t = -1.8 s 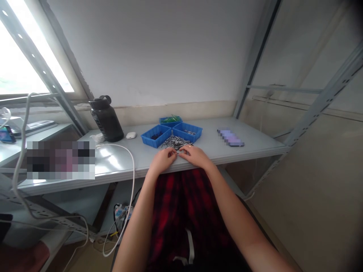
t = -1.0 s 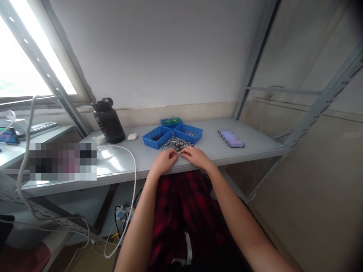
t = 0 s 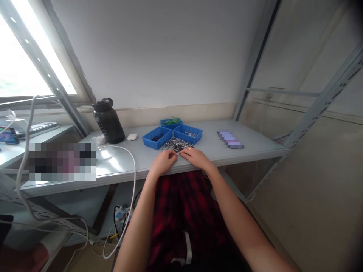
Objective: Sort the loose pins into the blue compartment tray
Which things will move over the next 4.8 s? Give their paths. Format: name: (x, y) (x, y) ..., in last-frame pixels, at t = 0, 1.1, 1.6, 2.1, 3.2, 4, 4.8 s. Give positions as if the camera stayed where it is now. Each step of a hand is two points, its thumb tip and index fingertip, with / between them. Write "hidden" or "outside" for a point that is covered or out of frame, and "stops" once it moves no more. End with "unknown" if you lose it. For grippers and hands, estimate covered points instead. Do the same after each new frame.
small metal pin: (178, 153) (178, 154) (179, 154) (178, 153) (178, 154) (165, 130) hidden
left hand: (176, 155)/(177, 158) (178, 156)/(178, 158) (178, 156)/(178, 158) (177, 156)/(178, 158) (176, 156)/(177, 156) (166, 129)/(165, 132) (173, 151)/(174, 150)

